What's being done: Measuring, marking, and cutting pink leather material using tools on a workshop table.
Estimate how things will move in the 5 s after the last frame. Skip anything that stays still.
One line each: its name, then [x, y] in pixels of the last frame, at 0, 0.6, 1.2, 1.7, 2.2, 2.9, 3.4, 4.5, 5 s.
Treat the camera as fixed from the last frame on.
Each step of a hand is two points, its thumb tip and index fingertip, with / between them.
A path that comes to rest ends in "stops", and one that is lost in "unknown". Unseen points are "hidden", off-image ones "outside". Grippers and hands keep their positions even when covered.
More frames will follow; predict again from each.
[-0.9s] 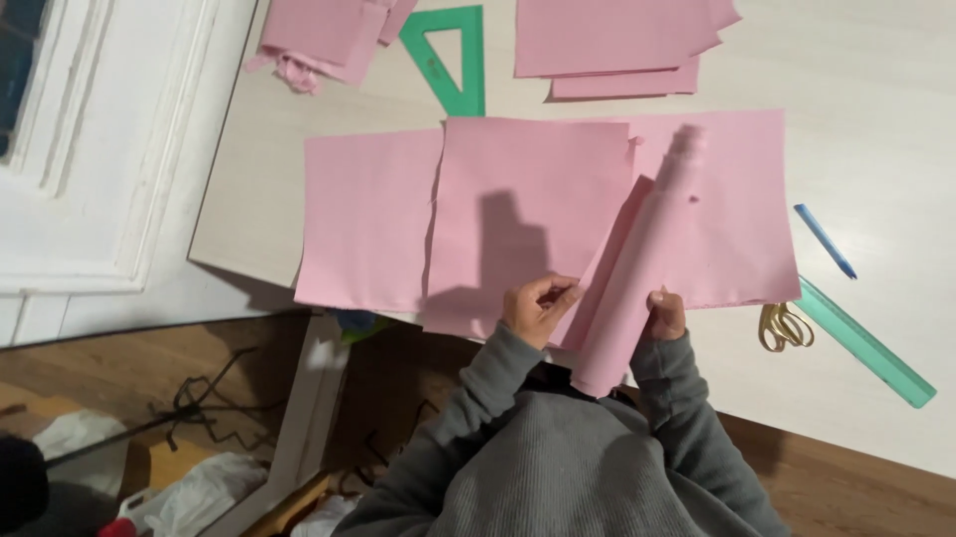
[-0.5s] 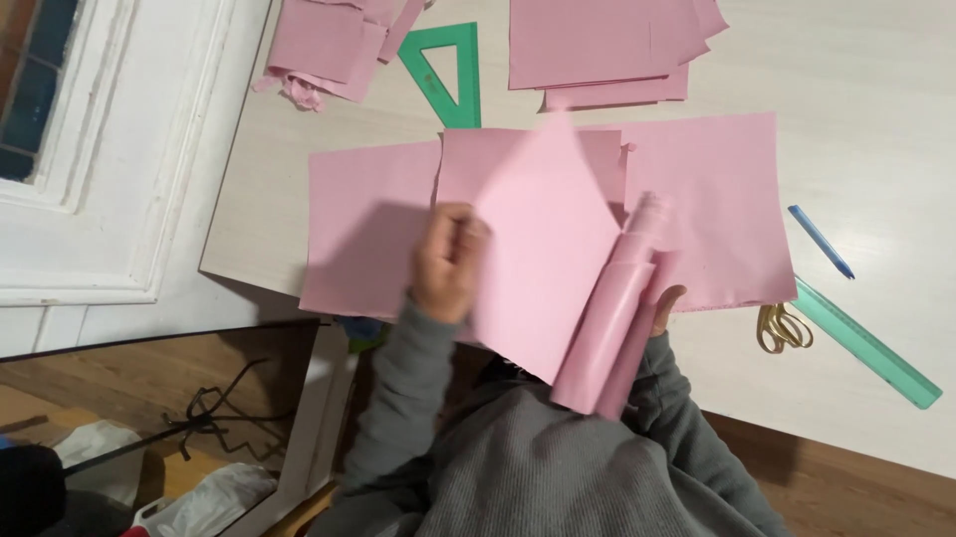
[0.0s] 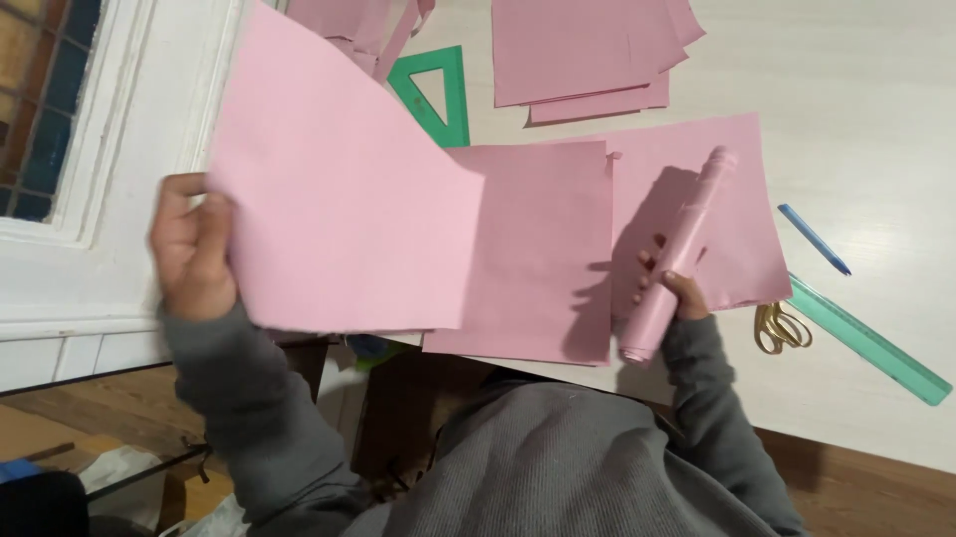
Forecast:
pink leather roll: [680, 254] [613, 141] [613, 141] [613, 141] [473, 172] [435, 150] [344, 158] [343, 136] [343, 136]
rectangular pink leather sheet: [341, 201] [404, 194] [656, 250] [573, 257] [580, 235] [844, 207] [596, 251] [594, 233] [579, 232]
long pink leather sheet: [724, 224] [724, 224] [724, 224] [348, 260] [344, 190] [441, 244] [349, 246] [343, 233] [343, 233]
wide pink leather sheet: [535, 251] [535, 251] [498, 223] [469, 225] [436, 218] hidden hidden hidden hidden
green set square: [436, 92] [436, 92] [436, 92] [436, 92] [436, 92] [436, 92] [380, 88] [393, 79] [393, 79]
green ruler: [868, 340] [868, 340] [868, 340] [868, 340] [868, 340] [868, 340] [868, 340] [868, 340] [779, 297]
left hand: [223, 194]/[228, 194] [408, 209]/[400, 207] [459, 249]/[436, 229] [319, 321]/[280, 326] [375, 251]/[360, 237] [513, 332]/[523, 282] [420, 343]/[425, 289] [517, 315]/[507, 293] [541, 343]/[543, 302]
right hand: [666, 275]/[659, 240] [618, 290]/[676, 207] [721, 273]/[714, 262] [636, 263]/[634, 261] [644, 248]/[633, 248] [846, 296]/[861, 264] [661, 252]/[671, 216] [660, 336]/[691, 301] [806, 333]/[834, 311]

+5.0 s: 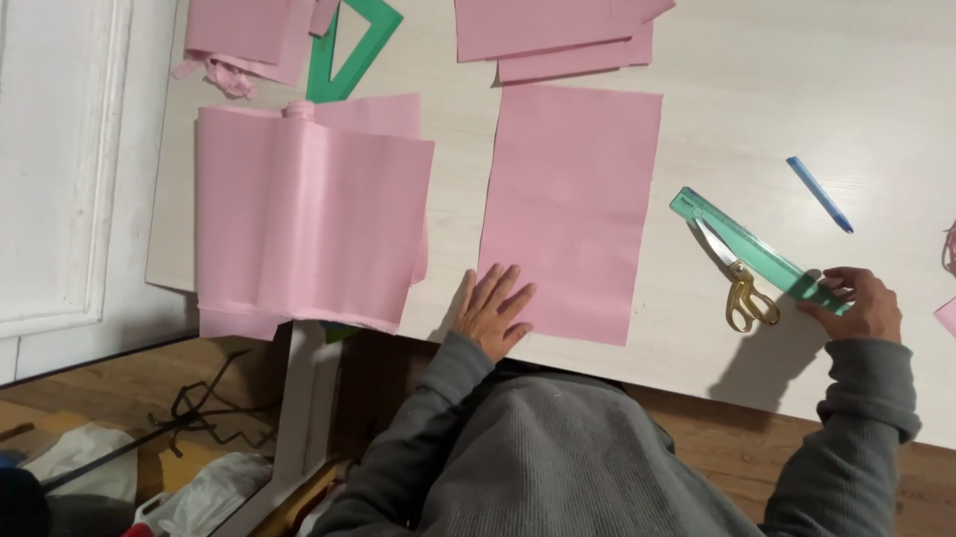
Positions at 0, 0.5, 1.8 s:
green ruler: [777, 268] [778, 257] [801, 279]
cut pink leather panel: [541, 25] [541, 25] [565, 171]
left hand: [530, 328]/[530, 286] [521, 153]/[521, 140] [567, 316]/[574, 307]
right hand: [803, 302]/[833, 279] [795, 297]/[817, 275] [755, 273]/[780, 254]

